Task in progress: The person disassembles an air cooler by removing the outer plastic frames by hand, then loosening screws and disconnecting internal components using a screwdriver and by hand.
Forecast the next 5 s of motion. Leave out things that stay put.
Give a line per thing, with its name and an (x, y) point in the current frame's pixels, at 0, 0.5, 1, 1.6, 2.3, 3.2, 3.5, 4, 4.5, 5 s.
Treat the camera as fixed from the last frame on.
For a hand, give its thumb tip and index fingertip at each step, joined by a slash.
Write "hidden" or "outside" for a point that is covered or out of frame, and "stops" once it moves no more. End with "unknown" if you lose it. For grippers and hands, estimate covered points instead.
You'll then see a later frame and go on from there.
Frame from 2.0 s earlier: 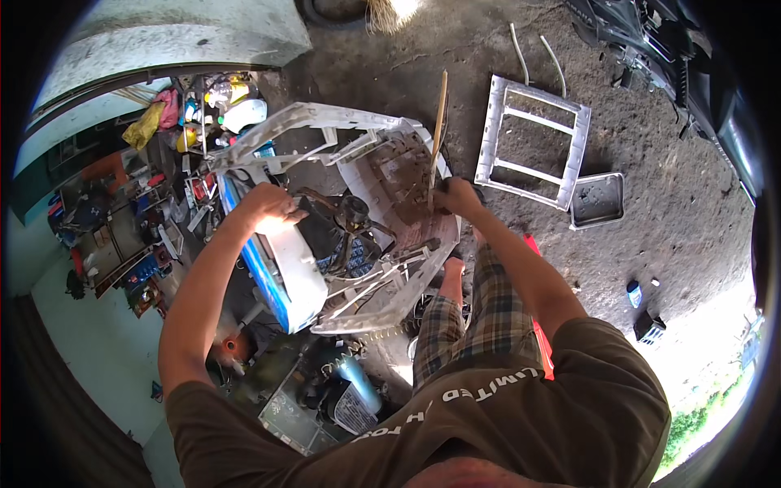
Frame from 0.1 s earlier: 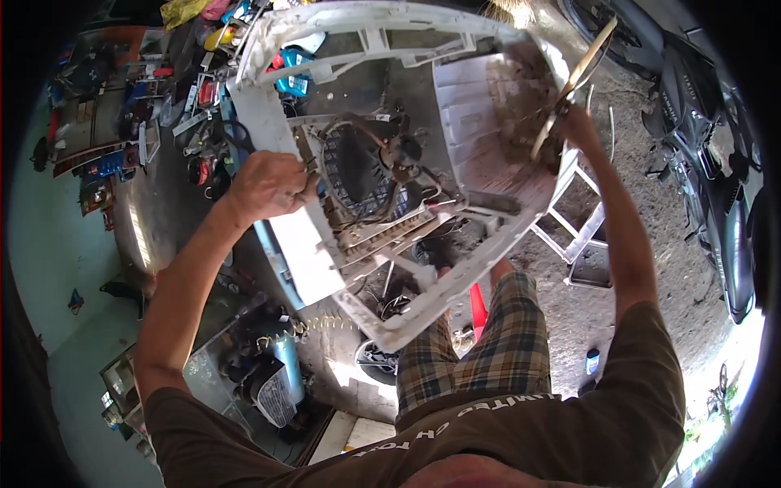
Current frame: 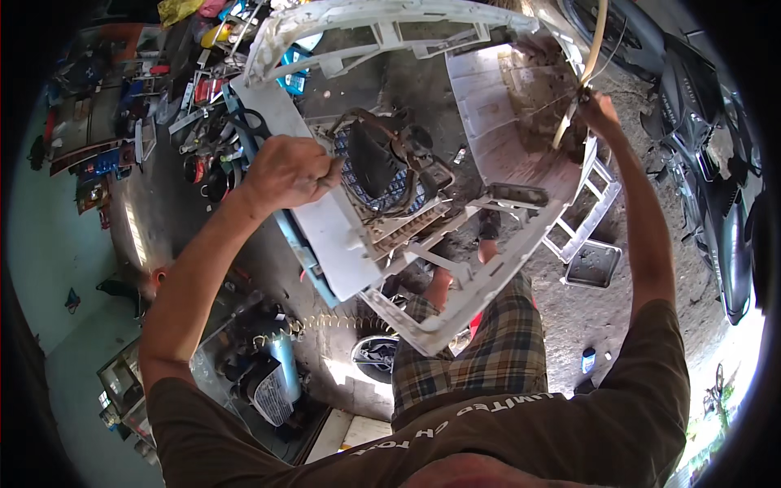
white and blue air cooler body with fan: (397, 165) (438, 147) (427, 161) (428, 178) (421, 176) (413, 155) stops
black-handled scissors: (256, 131) (294, 125) (307, 178) (318, 216) (332, 242) (375, 269) (370, 274) (357, 272) (348, 278) (346, 279)
flat metal ruler: hidden hidden hidden hidden hidden hidden (498, 308) (503, 297) (500, 292) (516, 285)
red plastic chair: (476, 323) (476, 323) (476, 323) (476, 323) (476, 323) (482, 335) (481, 335) (479, 339) (483, 331) (499, 286)
white plastic side frame: (454, 271) (503, 256) (485, 237) (456, 227) (449, 227) stops
left hand: (332, 163)/(305, 177) (372, 157)/(348, 171) (352, 195)/(339, 202) (358, 223)/(350, 227) (360, 229)/(360, 227) (352, 263)/(369, 253) (339, 270)/(356, 261) (321, 272)/(330, 262) (317, 293)/(322, 278) (310, 301)/(319, 273)
right hand: (574, 100)/(577, 100) (615, 90)/(619, 89) (569, 103)/(572, 100) (512, 97)/(512, 91) (502, 121)/(505, 105) (485, 304)/(489, 302) (489, 323)/(491, 319) (491, 330)/(492, 325) (491, 326)/(490, 322) (521, 274)/(526, 272)

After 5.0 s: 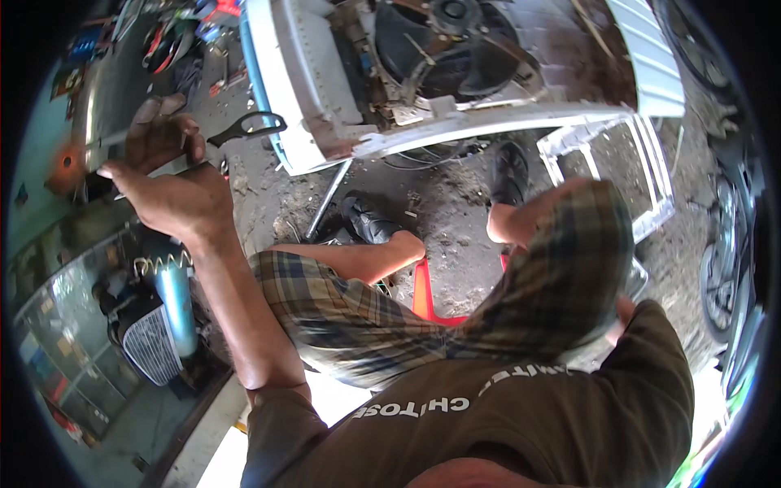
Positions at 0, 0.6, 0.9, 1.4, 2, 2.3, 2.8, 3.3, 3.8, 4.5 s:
black-handled scissors: (217, 140) (227, 120) (243, 103) (557, 43) (679, 247) (670, 108) (510, 57) (498, 20) (640, 59) hidden
flat metal ruler: (537, 281) (554, 277) (561, 275) (549, 271) (549, 271) hidden hidden hidden hidden hidden
left hand: (102, 172)/(155, 104) (140, 115)/(210, 71) (150, 102)/(216, 59) unknown
right hand: (552, 266)/(556, 267) (577, 221)/(578, 227) (564, 246)/(580, 244) (580, 278)/(579, 280) (657, 240)/(660, 212) (656, 133)/(642, 112) (531, 79)/(530, 64) (523, 49)/(518, 36) (637, 76)/(635, 81) (533, 219)/(539, 213)

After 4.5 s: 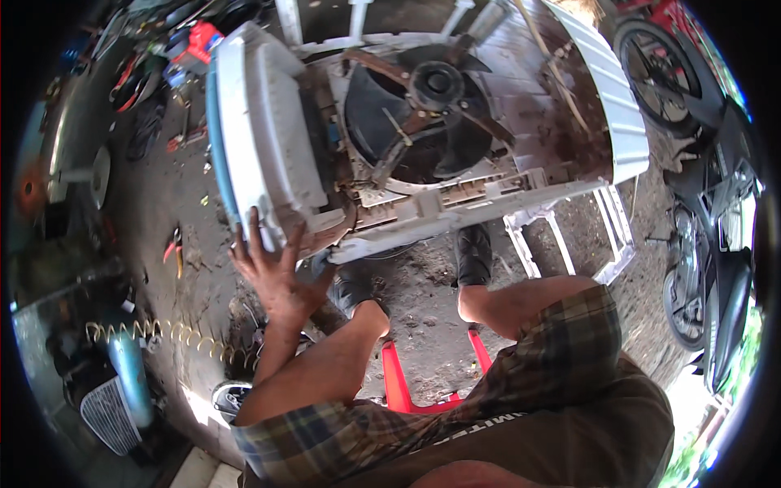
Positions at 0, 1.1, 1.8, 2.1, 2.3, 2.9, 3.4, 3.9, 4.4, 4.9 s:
white and blue air cooler body with fan: (415, 122) (412, 144) (412, 136) (412, 130) (406, 124) (352, 73) (352, 74) (339, 65) (368, 78) (385, 92)
red-handled screwdriver: hidden hidden hidden hidden hidden (409, 187) (409, 187) (409, 187) (394, 190) (480, 202)
white plastic side frame: (464, 213) (465, 221) (456, 197) (472, 170) (472, 134) (399, 10) (401, 24) (342, 11) (373, 19) (405, 55)
left hand: (324, 267)/(301, 224) (340, 263)/(332, 240) (332, 225)/(296, 186) (321, 202)/(278, 157) (298, 173)/(261, 133) outside outside outside outside (249, 0)/(220, 7)
right hand: (497, 289)/(502, 282) (500, 207)/(477, 198) (483, 182)/(474, 178) (486, 178)/(478, 171) (488, 177)/(482, 168) (531, 132)/(507, 120) (520, 136)/(503, 122) (490, 125)/(480, 122) (402, 195)/(404, 183) (476, 187)/(461, 182)

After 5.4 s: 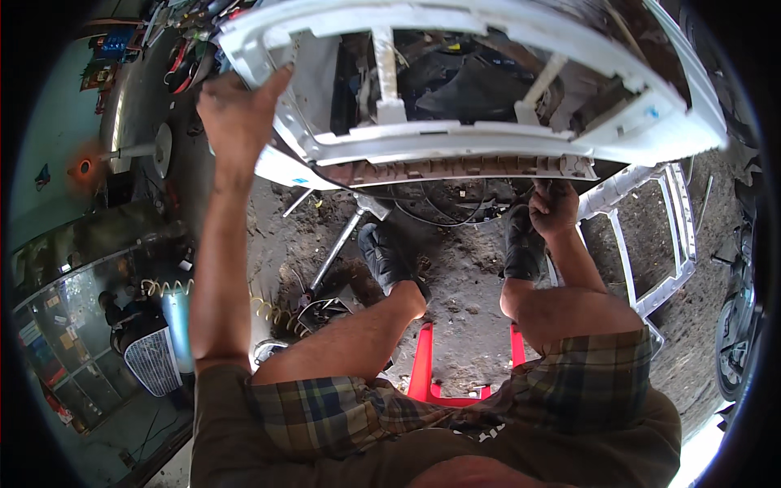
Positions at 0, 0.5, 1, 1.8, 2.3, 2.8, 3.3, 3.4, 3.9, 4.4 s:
white and blue air cooler body with fan: (458, 88) (464, 90) (449, 98) (425, 100) (434, 101) (440, 107) (439, 119) (435, 119) (442, 122) (438, 126)
red-handled screwdriver: (545, 195) (551, 206) (621, 231) (439, 229) (459, 272) (417, 250) (410, 249) (408, 244) (410, 254) (409, 253)
white plastic side frame: (458, 76) (480, 176) (479, 190) (452, 198) (468, 224) (472, 216) (465, 213) (462, 209) (474, 215) (474, 214)
left hand: (289, 73)/(269, 81) (344, 192)/(333, 171) (310, 236)/(322, 213) (300, 185)/(251, 157) (284, 195)/(246, 157) (283, 195)/(247, 167) (277, 201)/(248, 167) (277, 201)/(248, 166) (277, 204)/(250, 162) (283, 198)/(248, 167)
right hand: (560, 173)/(547, 164) (559, 187)/(551, 182) (607, 230)/(602, 239) (472, 228)/(448, 192) (479, 273)/(466, 240) (458, 270)/(430, 230) (445, 259)/(438, 235) (445, 256)/(439, 231) (449, 258)/(432, 229) (451, 259)/(435, 229)

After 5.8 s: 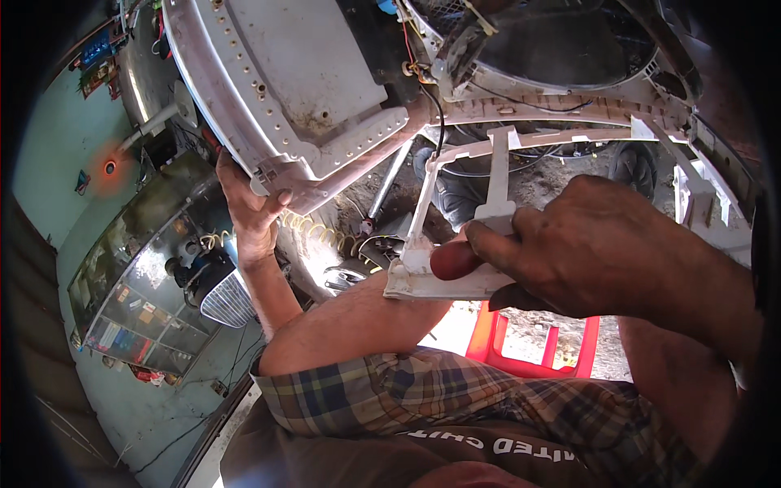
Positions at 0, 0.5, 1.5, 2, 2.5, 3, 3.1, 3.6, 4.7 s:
white and blue air cooler body with fan: (500, 43) (495, 21) (492, 5) (497, 2) outside (384, 21) (359, 37) (304, 102) (314, 96)
red-handled screwdriver: (459, 259) (459, 256) (461, 249) (459, 211) (482, 189) (576, 176) (585, 145) outside (410, 30)
white plastic side frame: (561, 201) (571, 196) (576, 189) (585, 199) (555, 210) (507, 212) (496, 199) (487, 217) (487, 217)
left hand: (293, 193)/(237, 138) (298, 195)/(239, 138) (299, 194)/(239, 139) (302, 192)/(239, 140) (305, 180)/(241, 140) (296, 153)/(232, 128) (295, 153)/(230, 129) (305, 151)/(226, 131) (314, 165)/(227, 128)
right hand: (516, 274)/(479, 225) (515, 279)/(507, 235) (509, 271)/(480, 217) (526, 217)/(519, 193) (526, 210)/(523, 173) (578, 178)/(566, 155) (583, 157)/(569, 136) outside (423, 35)/(413, 23)

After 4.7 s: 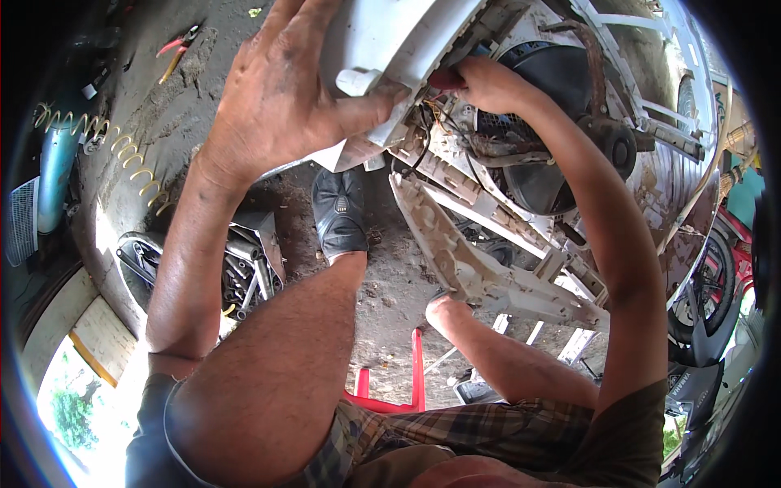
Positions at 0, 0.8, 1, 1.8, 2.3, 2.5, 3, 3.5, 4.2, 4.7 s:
white and blue air cooler body with fan: (549, 128) (539, 126) (537, 125) (524, 126) (518, 127) (530, 132) (525, 134) (517, 134) stops
right hand: (454, 92)/(452, 78) (431, 97)/(439, 92) (433, 90)/(438, 87) (449, 79)/(450, 73) (432, 92)/(431, 72) (432, 102)/(437, 80) (431, 100)/(443, 84) (436, 96)/(443, 85) (439, 88)/(446, 80) (428, 96)/(434, 80)

